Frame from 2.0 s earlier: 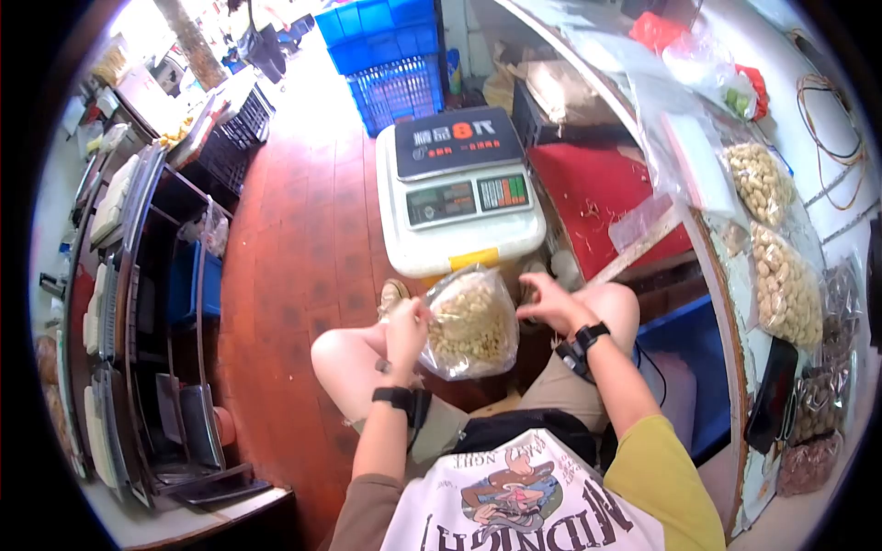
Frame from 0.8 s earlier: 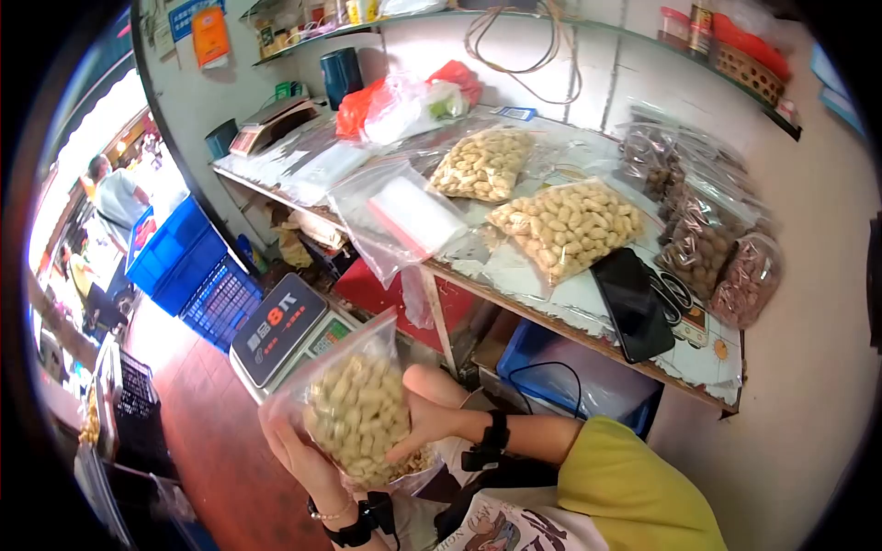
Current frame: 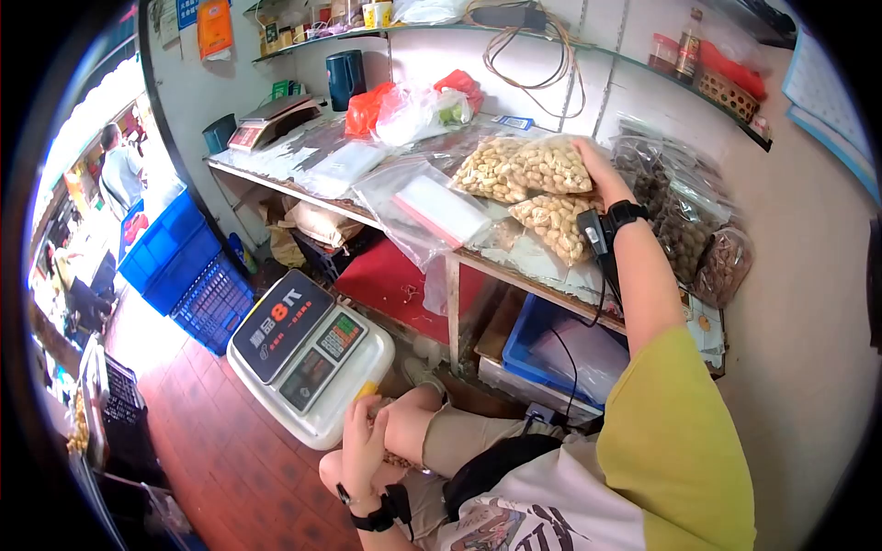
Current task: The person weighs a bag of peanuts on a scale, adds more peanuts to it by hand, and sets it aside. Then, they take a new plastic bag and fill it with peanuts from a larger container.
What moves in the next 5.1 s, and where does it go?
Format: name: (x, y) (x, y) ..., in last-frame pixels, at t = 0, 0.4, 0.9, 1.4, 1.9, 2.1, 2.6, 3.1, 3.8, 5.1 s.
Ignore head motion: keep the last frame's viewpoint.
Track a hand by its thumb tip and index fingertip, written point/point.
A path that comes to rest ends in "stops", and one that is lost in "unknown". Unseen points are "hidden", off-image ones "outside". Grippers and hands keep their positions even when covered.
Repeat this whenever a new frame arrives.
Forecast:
clear pack of empty zip bags: (430, 208) (430, 208) (423, 198) (408, 370) (410, 441) (424, 457) (424, 456) (421, 462) (424, 431) (437, 201)
single empty clear zip bag: hidden hidden hidden hidden hidden hidden hidden hidden (342, 501) (397, 465)
left hand: (382, 409)/(377, 398) (364, 416)/(366, 408) (376, 331)/(370, 311) (347, 434)/(338, 410) (365, 501)/(361, 489) (390, 495)/(382, 485) (407, 490)/(406, 483) (398, 486)/(394, 486) (316, 538)/(320, 537) (353, 466)/(356, 464)
right hand: (566, 138)/(574, 141) (449, 181)/(455, 167) (491, 219)/(486, 202) (466, 328)/(459, 334) (440, 393)/(429, 389) (450, 415)/(432, 409) (442, 409)/(429, 400) (445, 432)/(429, 419) (450, 409)/(447, 404) (376, 355)/(367, 336)

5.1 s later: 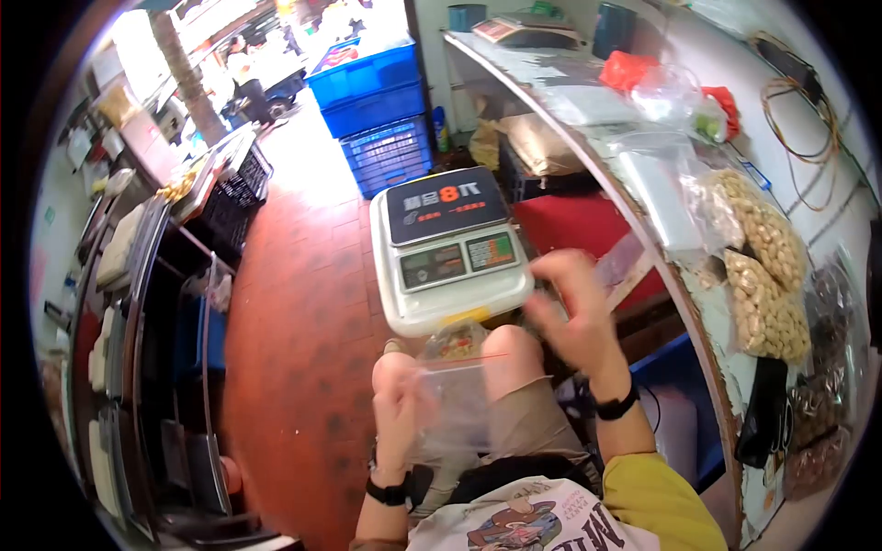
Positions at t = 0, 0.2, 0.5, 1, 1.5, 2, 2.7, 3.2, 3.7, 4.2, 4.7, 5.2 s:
single empty clear zip bag: (455, 402) (456, 389) (459, 395) (458, 389) (455, 379) (465, 365) (451, 376) (470, 381) (456, 366) (500, 305) (488, 314) (515, 315)
left hand: (415, 373)/(420, 373) (428, 358)/(432, 352) (438, 366)/(437, 360) (457, 376)/(460, 372) (453, 377)/(461, 370) (465, 384)/(464, 385) (465, 393)/(461, 384) (455, 383)/(456, 374) (421, 370)/(428, 370) (500, 463)/(497, 460) (496, 472)/(513, 467) (461, 446)/(459, 427)
right hand: (531, 294)/(536, 270) (454, 363)/(448, 340) (468, 384)/(472, 379) (458, 391)/(472, 390) (458, 381)/(468, 382) (471, 388)/(480, 385) (473, 390)/(475, 385) (469, 395)/(474, 389) (479, 400)/(474, 379) (522, 345)/(522, 339) (479, 362)/(477, 352) (528, 363)/(530, 356)

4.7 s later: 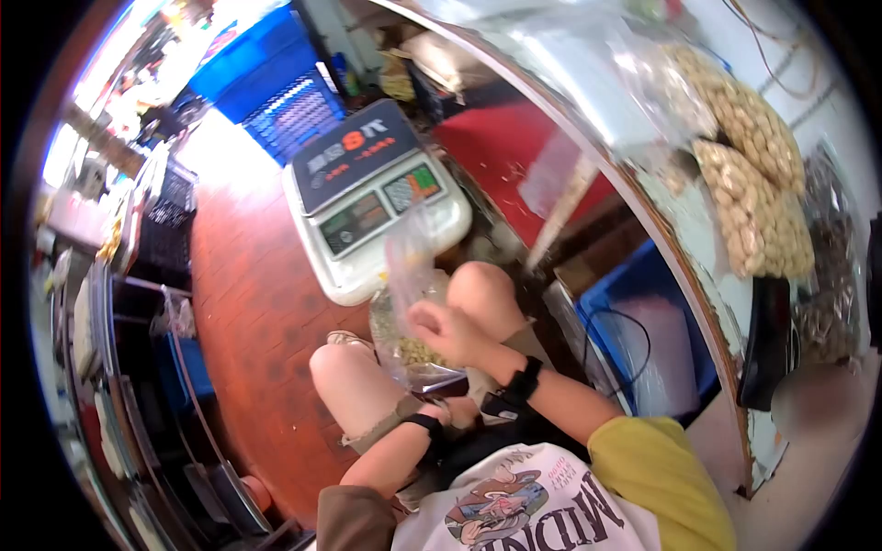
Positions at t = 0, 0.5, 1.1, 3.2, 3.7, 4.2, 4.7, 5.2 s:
single empty clear zip bag: (411, 269) (436, 266) (479, 255) (464, 290) (522, 321) (422, 320) (420, 328) (483, 302)
left hand: (478, 428)/(495, 418) (423, 422)/(416, 402) outside outside (442, 491)/(447, 477) (431, 480)/(428, 458) (470, 496)/(492, 480) (484, 491)/(504, 468)
right hand: (414, 327)/(409, 316) (467, 317)/(468, 309) (488, 297)/(486, 302) (468, 332)/(469, 330) (522, 368)/(522, 375) (441, 372)/(437, 361) (464, 357)/(459, 347) (516, 339)/(516, 328)

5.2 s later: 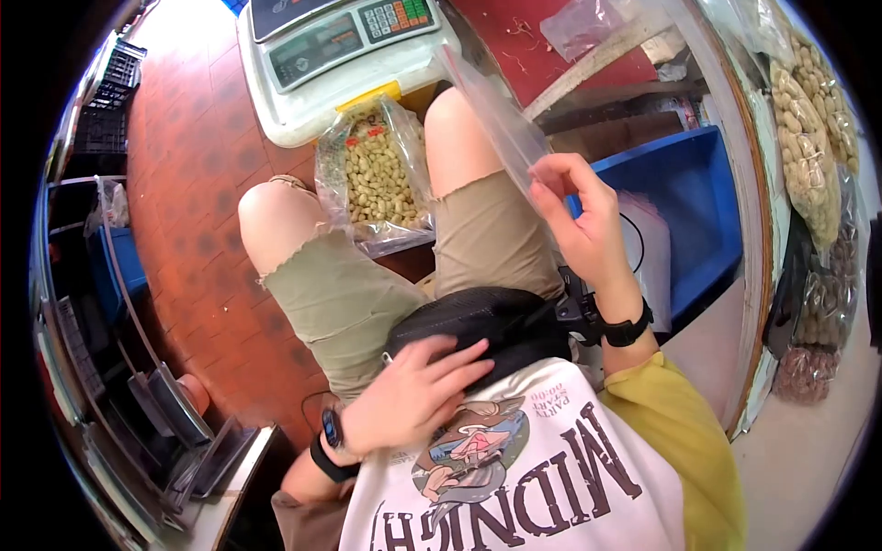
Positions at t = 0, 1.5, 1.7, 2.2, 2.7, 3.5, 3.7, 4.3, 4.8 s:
single empty clear zip bag: (496, 124) (585, 169) (569, 171) (370, 250) (409, 243) (399, 244) (395, 242) (408, 236) (408, 236)
black box device with cables: hidden (592, 276) (579, 277) (557, 278) (566, 294) (588, 336) (527, 288) (555, 292) (524, 371)
left hand: (458, 396)/(488, 365) (565, 349)/(576, 306) (548, 230)/(521, 168) (300, 234)/(292, 206) (328, 246)/(310, 198) (348, 273)/(323, 226) (335, 267)/(293, 222) (465, 398)/(484, 385) (439, 353)/(440, 322)
right hand: (535, 183)/(535, 167) (609, 217)/(603, 211) (566, 272)/(553, 262) (568, 301)/(554, 258) (582, 322)/(567, 263) (566, 401)/(586, 304) (505, 329)/(528, 268) (542, 328)/(542, 260) (532, 399)/(524, 325)

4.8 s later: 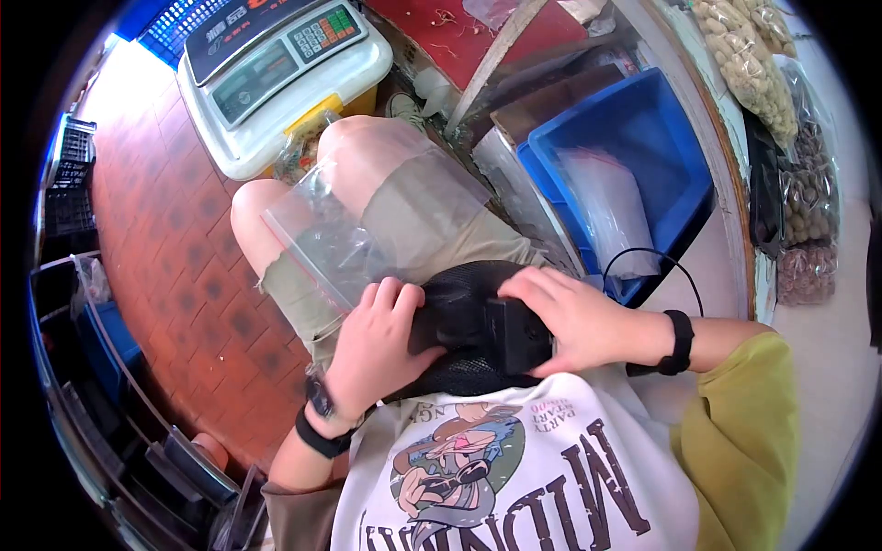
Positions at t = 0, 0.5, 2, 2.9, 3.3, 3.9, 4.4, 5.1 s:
black box device with cables: (518, 335) (530, 366) (535, 336) (525, 344) (517, 348) (533, 336) (526, 348) (534, 324)
left hand: (426, 335)/(419, 302) (399, 326)/(417, 301) (465, 336)/(487, 295) (410, 436)/(426, 420) (405, 435)/(407, 417) (435, 347)/(459, 304) (422, 379)/(432, 322) (491, 390)/(475, 366)
right hand: (532, 360)/(503, 285) (559, 392)/(495, 330) (543, 371)/(535, 296) (543, 367)/(507, 301) (540, 373)/(492, 311) (551, 365)/(537, 299) (548, 369)/(544, 307) (575, 278)/(556, 249)

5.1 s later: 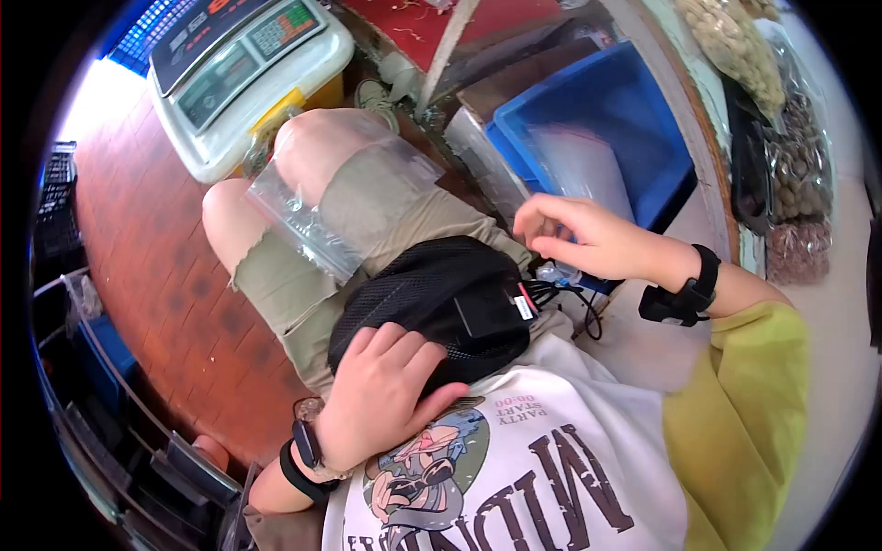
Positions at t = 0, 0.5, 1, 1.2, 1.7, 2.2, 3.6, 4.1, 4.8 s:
left hand: (450, 381)/(433, 357) (512, 347)/(530, 317) (463, 315)/(475, 296) (468, 321)/(476, 308) (485, 291)/(480, 276) (435, 320)/(431, 285) (339, 402)/(323, 385) (337, 397)/(324, 395) (371, 365)/(361, 345)
right hand: (536, 261)/(515, 230) (521, 289)/(510, 265) (526, 298)/(521, 286) (508, 314)/(510, 283) (531, 298)/(540, 291) (496, 315)/(478, 282) (326, 371)/(323, 366) (401, 311)/(402, 303) (572, 298)/(571, 297)

